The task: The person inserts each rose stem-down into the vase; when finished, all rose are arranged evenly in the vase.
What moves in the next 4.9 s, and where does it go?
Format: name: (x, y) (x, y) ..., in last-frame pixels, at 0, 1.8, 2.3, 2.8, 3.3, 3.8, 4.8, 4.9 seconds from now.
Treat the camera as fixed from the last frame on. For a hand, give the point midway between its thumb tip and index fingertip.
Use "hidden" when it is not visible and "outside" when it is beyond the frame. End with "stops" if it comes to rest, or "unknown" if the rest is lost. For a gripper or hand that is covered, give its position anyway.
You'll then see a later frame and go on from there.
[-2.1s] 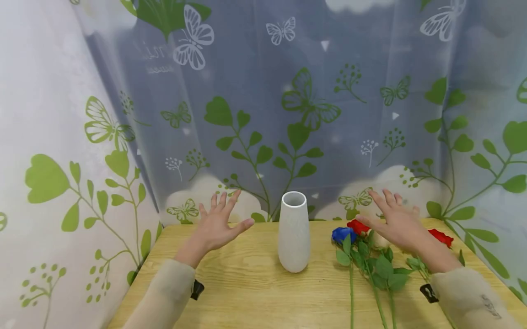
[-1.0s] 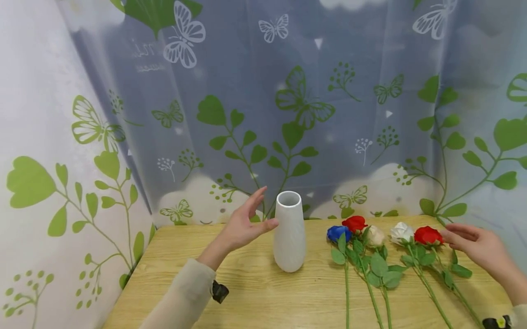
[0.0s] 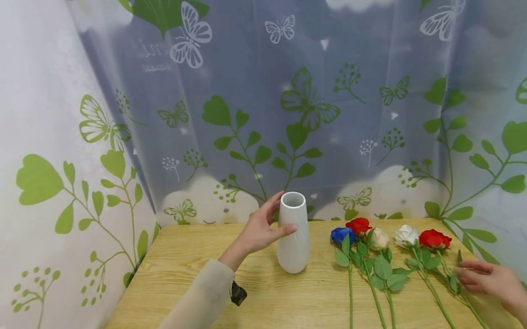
large red rose: (435, 239) hidden hidden hidden (430, 181) (404, 154) (465, 95) (476, 91)

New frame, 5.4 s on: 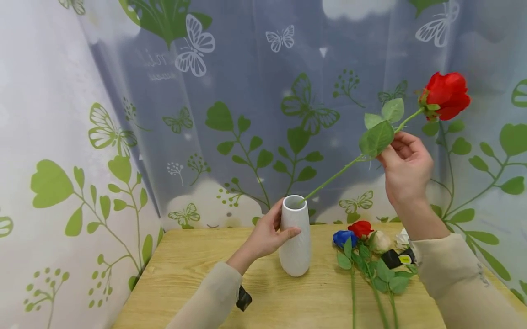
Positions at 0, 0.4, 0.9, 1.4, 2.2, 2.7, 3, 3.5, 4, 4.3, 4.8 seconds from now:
large red rose: (445, 96) (396, 101) (355, 113) (325, 125) (300, 140) (299, 144) (298, 149) (305, 158) (312, 161) stops
right hand: (376, 139) (348, 150) (323, 162) (306, 172) (295, 184) (294, 187) (294, 188) (301, 189) (349, 189) (377, 196) (404, 215)

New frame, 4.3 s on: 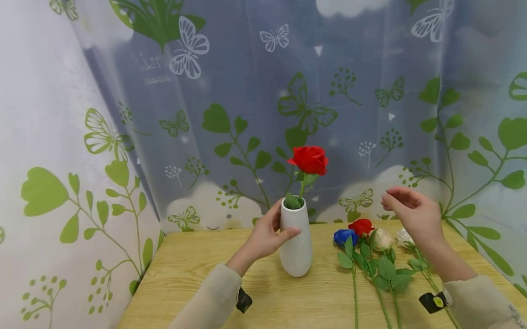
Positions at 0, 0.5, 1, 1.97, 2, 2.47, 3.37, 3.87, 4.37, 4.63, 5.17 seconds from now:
white rose: (404, 238) (404, 238) (404, 238) (404, 238) (404, 238) (405, 235) (402, 222) (400, 196) (400, 165) (398, 151) (421, 118)
right hand: (376, 194) (404, 212) (414, 237) (421, 269) (421, 269) (418, 273) (411, 258) (401, 236) (386, 210) (382, 198) (378, 171)

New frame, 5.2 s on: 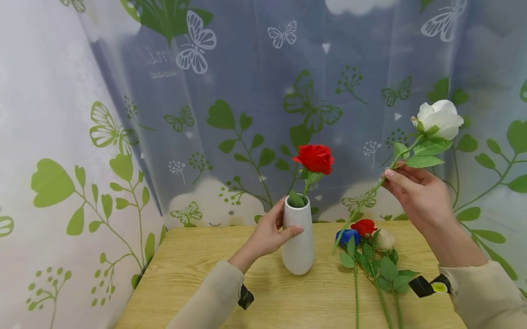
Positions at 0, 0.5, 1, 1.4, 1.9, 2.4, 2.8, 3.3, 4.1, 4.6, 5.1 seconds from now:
white rose: (439, 120) (445, 110) (449, 99) (431, 106) (390, 122) (366, 133) (344, 138) (328, 147) (324, 158) (321, 154) (315, 162)
right hand: (384, 171) (372, 155) (369, 143) (360, 148) (334, 165) (321, 174) (310, 180) (305, 189) (307, 192) (318, 182) (303, 188)

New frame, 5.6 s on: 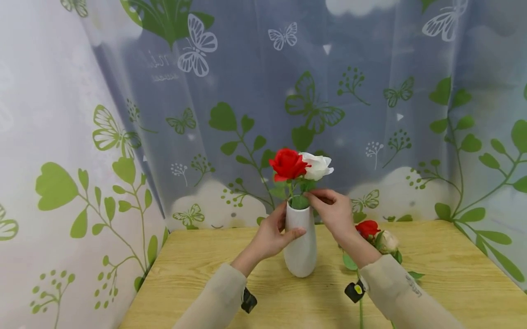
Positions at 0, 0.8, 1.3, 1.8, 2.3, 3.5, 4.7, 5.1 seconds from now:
peach rose: (387, 241) (387, 241) (387, 241) (387, 241) (387, 241) (395, 241) (426, 148) (422, 130)
right hand: (305, 192) (367, 205) (387, 236) (391, 254) (389, 259) (388, 261) (389, 180) (377, 163)

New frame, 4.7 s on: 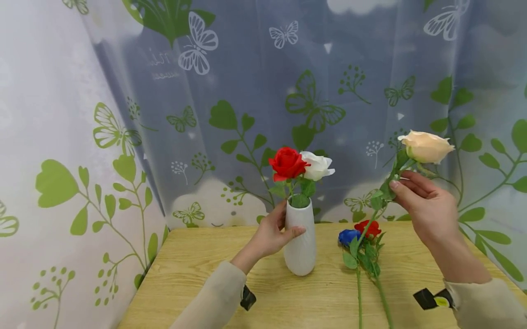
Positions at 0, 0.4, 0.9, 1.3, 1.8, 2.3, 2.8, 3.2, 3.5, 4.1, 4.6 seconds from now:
peach rose: (427, 147) (420, 129) (429, 123) (428, 121) (373, 139) (353, 150) (331, 160) (324, 167) (321, 169) stops
right hand: (389, 180) (377, 162) (372, 149) (368, 146) (339, 164) (322, 174) (312, 183) (308, 188) (306, 191) (309, 192) (327, 195)

